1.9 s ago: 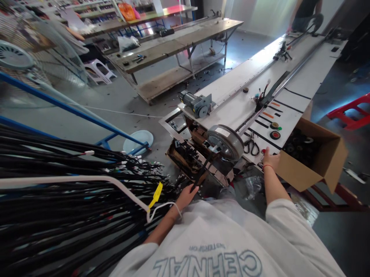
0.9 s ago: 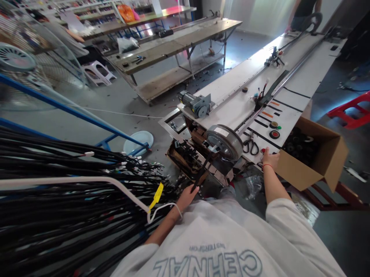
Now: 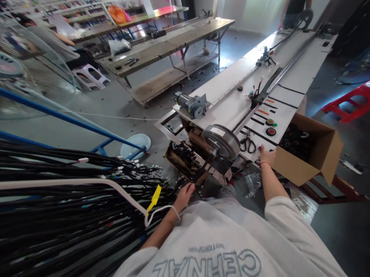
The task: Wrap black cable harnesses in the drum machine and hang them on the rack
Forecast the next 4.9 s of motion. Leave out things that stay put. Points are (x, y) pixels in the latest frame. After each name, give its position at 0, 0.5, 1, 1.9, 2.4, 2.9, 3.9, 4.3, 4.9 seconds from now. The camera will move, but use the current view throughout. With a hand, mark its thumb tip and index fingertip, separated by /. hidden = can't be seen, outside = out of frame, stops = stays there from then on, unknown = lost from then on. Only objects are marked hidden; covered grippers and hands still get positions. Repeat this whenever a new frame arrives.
black cable harness: (244, 119) (245, 118) (247, 115) (244, 113) (245, 115) (246, 112) (246, 115) (247, 115) (249, 112)
black scissors: (247, 142) (247, 142) (247, 142) (247, 148) (211, 156) (224, 151) (249, 141) stops
left hand: (194, 184)/(193, 190) (200, 169)/(202, 175) (209, 155)/(208, 152) (207, 142)/(202, 142) (203, 142)/(197, 136) (210, 148)/(212, 149) (211, 152)/(210, 147) (214, 157)/(212, 159) (211, 164)/(211, 167)
right hand: (261, 145)/(272, 151) (263, 147)/(273, 150) (222, 120)/(220, 130) (245, 155)/(247, 153) (211, 147)/(211, 163) unknown

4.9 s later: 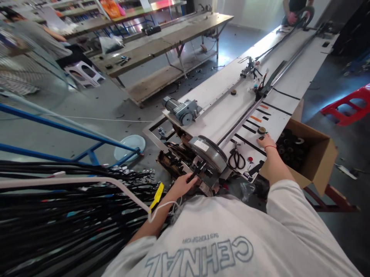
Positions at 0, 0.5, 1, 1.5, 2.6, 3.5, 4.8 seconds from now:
black cable harness: (238, 122) (237, 123) (236, 122) (237, 121) (238, 122) (229, 125) (224, 127)
left hand: (196, 178)/(196, 181) (192, 167)/(193, 175) (190, 166)/(191, 173) (190, 166)/(191, 172) (191, 166)/(192, 172) (196, 170)/(195, 170) (184, 191)/(184, 190)
right hand: (257, 139)/(265, 133) (208, 180)/(204, 178) (199, 167)/(199, 163) (199, 167)/(200, 165) (199, 168)/(196, 165) (191, 162)/(194, 166) unknown

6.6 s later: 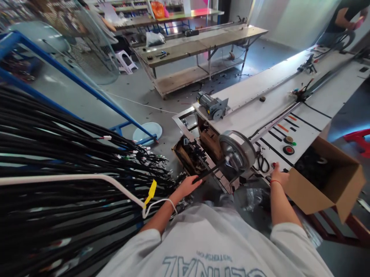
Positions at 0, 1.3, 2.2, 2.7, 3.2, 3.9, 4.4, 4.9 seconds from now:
left hand: (202, 180)/(200, 183) (205, 176)/(204, 175) (203, 170)/(202, 177) (216, 164)/(217, 167) (225, 171)/(222, 179) (214, 150)/(213, 151) (226, 168)/(219, 179) (225, 175)/(222, 182)
right hand: (276, 164)/(283, 174) (275, 163)/(284, 175) (275, 164)/(283, 174) (275, 163)/(283, 174) (277, 165)/(283, 174) (240, 130)/(239, 141) (234, 170)/(233, 167) (217, 187)/(219, 194)

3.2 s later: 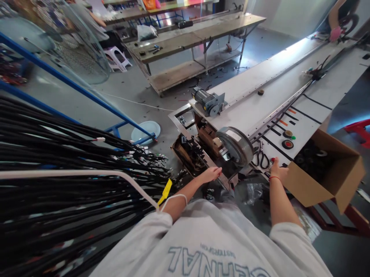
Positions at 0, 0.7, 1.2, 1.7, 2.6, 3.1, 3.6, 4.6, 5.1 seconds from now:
left hand: (223, 168)/(220, 176) (211, 146)/(210, 148) (223, 166)/(216, 176) (223, 172)/(220, 179) (219, 170)/(217, 181) (224, 168)/(219, 177) (224, 165)/(217, 175) (231, 171)/(225, 179) (223, 157)/(225, 160)
right hand: (276, 159)/(282, 168) (237, 125)/(236, 137) (231, 167)/(231, 163) (213, 186)/(216, 192) (216, 174)/(219, 181) (224, 173)/(223, 181) unknown

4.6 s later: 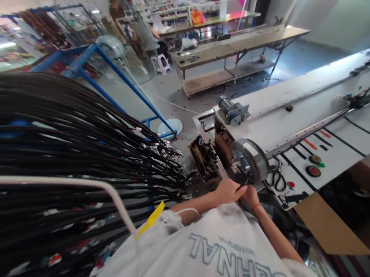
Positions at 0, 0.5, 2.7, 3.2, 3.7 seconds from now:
black cable harness: (301, 139) (301, 139) (309, 154) (327, 155) (311, 154)
left hand: (241, 184)/(233, 191) (235, 168)/(237, 172) (229, 151)/(227, 147) (270, 162)/(261, 163) (266, 160)/(256, 164)

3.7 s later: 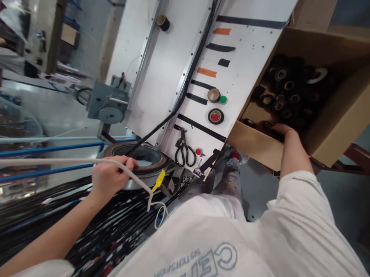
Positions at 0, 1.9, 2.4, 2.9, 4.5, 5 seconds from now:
black cable harness: (180, 100) (167, 80) stops
gray wrapping drum: (134, 162) (134, 162) (134, 162) (134, 162) (143, 166) (136, 167)
black tape roll: hidden (119, 214) (141, 194) (158, 178) hidden hidden
left hand: (132, 158)/(134, 165) (125, 219)/(132, 195) (160, 171)/(161, 170) (151, 176)/(159, 170) unknown

